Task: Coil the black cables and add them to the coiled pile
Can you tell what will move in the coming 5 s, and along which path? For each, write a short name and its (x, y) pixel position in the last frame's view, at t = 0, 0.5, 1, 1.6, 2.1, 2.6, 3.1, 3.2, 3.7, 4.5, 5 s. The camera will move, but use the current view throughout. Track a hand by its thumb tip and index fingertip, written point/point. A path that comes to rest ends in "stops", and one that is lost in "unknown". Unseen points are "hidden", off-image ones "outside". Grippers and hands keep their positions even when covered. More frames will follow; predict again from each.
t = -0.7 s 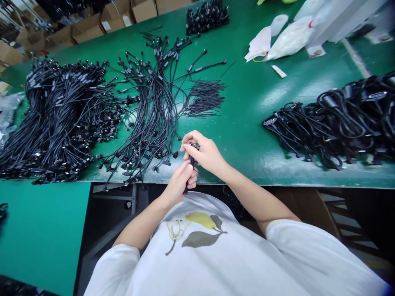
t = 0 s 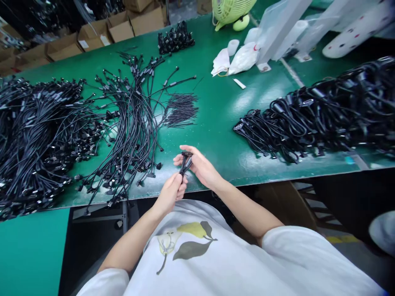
black cable: (185, 164) (301, 104) hidden hidden hidden hidden hidden hidden hidden hidden hidden
black cable: hidden (203, 125) (132, 161) hidden hidden hidden hidden hidden hidden hidden hidden
black cable: hidden hidden hidden (120, 129) (96, 185) (122, 165) (123, 183) (135, 185) (135, 181) (151, 199) (150, 191)
left hand: (185, 172)/(187, 180) (164, 178)/(168, 174) (129, 184)/(128, 177) (79, 199)/(87, 195) (105, 187)/(107, 180) (91, 196)/(102, 196) (104, 173)/(115, 163) (117, 175)/(130, 168) (122, 177)/(138, 182) (151, 186)/(165, 182) (153, 174)/(162, 185)
right hand: (190, 155)/(180, 151) (279, 112)/(289, 102) unknown

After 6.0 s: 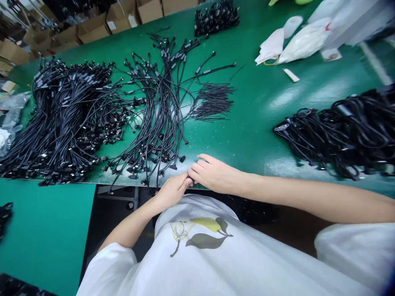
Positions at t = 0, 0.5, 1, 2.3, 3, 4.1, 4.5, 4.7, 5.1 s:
black cable: (191, 180) (193, 178) (179, 156) (176, 186) (177, 165) (176, 175) (175, 156) (178, 160) (184, 171)
left hand: (192, 177)/(191, 186) (191, 179)/(191, 185) (180, 162)/(182, 169) (185, 171)/(191, 170) (178, 161)/(181, 154) (177, 165)/(183, 159) (177, 165)/(170, 153) (180, 166)/(181, 159) (189, 168)/(188, 169)
right hand: (195, 176)/(194, 174) (195, 176)/(199, 176) (215, 120)/(214, 120) (183, 182)/(177, 178) (178, 162)/(182, 165) (180, 164)/(183, 165) (176, 164)/(180, 170) (179, 170)/(185, 180) (183, 161)/(184, 158)

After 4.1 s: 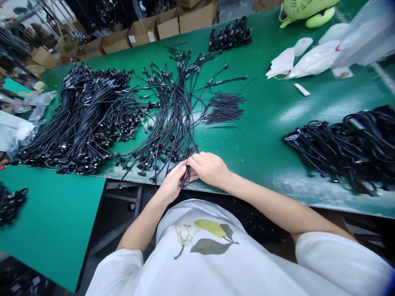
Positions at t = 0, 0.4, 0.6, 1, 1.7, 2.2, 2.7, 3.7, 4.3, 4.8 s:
black cable: (186, 174) (187, 156) (189, 159) (194, 170) (180, 157) (182, 160) (182, 159) (181, 156) (184, 159) (185, 158)
left hand: (188, 164)/(193, 160) (188, 163)/(182, 152) (190, 165)/(191, 160) (199, 167)/(197, 170) (174, 152)/(185, 153) (174, 149)/(183, 152) (172, 145)/(180, 148) (173, 145)/(182, 149) (176, 147)/(183, 149) (177, 143)/(188, 149)
right hand: (190, 164)/(192, 166) (187, 163)/(190, 170) (190, 168)/(194, 179) (193, 160)/(194, 159) (194, 164)/(190, 163) (188, 168)/(188, 162) (187, 161)/(187, 158) (183, 170)/(187, 162) (182, 171)/(187, 169) (189, 173)/(191, 168)

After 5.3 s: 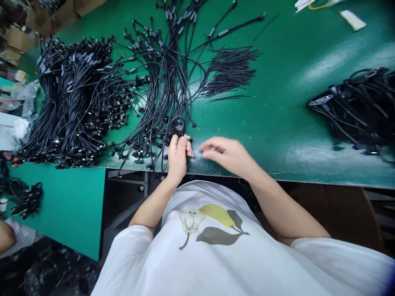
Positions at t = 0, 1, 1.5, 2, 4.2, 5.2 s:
black cable: (178, 132) (215, 145) (362, 92) hidden hidden hidden
black cable: hidden hidden hidden hidden (144, 152) (151, 117)
left hand: (185, 134)/(189, 139) (213, 147)/(213, 159) (228, 160)/(230, 155) (153, 161)/(150, 151) (123, 147)/(136, 146) (97, 150)/(102, 141)
right hand: (197, 155)/(196, 148) (224, 121)/(214, 118) (343, 102)/(299, 114) unknown

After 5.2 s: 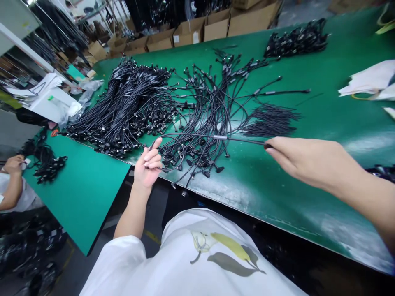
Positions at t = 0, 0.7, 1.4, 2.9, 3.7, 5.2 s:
black cable: (204, 136) (207, 164) (211, 182) (208, 171) (226, 164) (232, 194)
left hand: (147, 147)/(156, 141) (197, 162)/(200, 169) (220, 195)/(212, 200) (204, 158)/(213, 161) (225, 165)/(227, 177) (238, 191)/(233, 198)
right hand: (269, 152)/(273, 153) (214, 158)/(214, 156) (216, 165)/(212, 167) (215, 180)/(209, 167) (227, 156)/(221, 155) (238, 191)/(240, 191)

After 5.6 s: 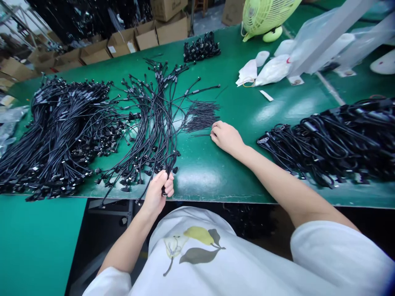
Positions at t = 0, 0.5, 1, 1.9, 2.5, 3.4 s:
black twist tie: (201, 135) (204, 135) (174, 178) hidden hidden hidden
black cable: (169, 169) (171, 173) (173, 168) (173, 181) (165, 192) (170, 180)
left hand: (168, 171)/(171, 177) (170, 175)/(173, 181) (174, 171)/(178, 171) (175, 170)/(177, 174) (160, 165)/(174, 169) (170, 176)/(176, 172)
right hand: (208, 133)/(213, 135) (211, 136)/(214, 137) (179, 179)/(177, 179) (176, 177)/(179, 174) (167, 182)/(174, 187) (171, 182)/(183, 193)

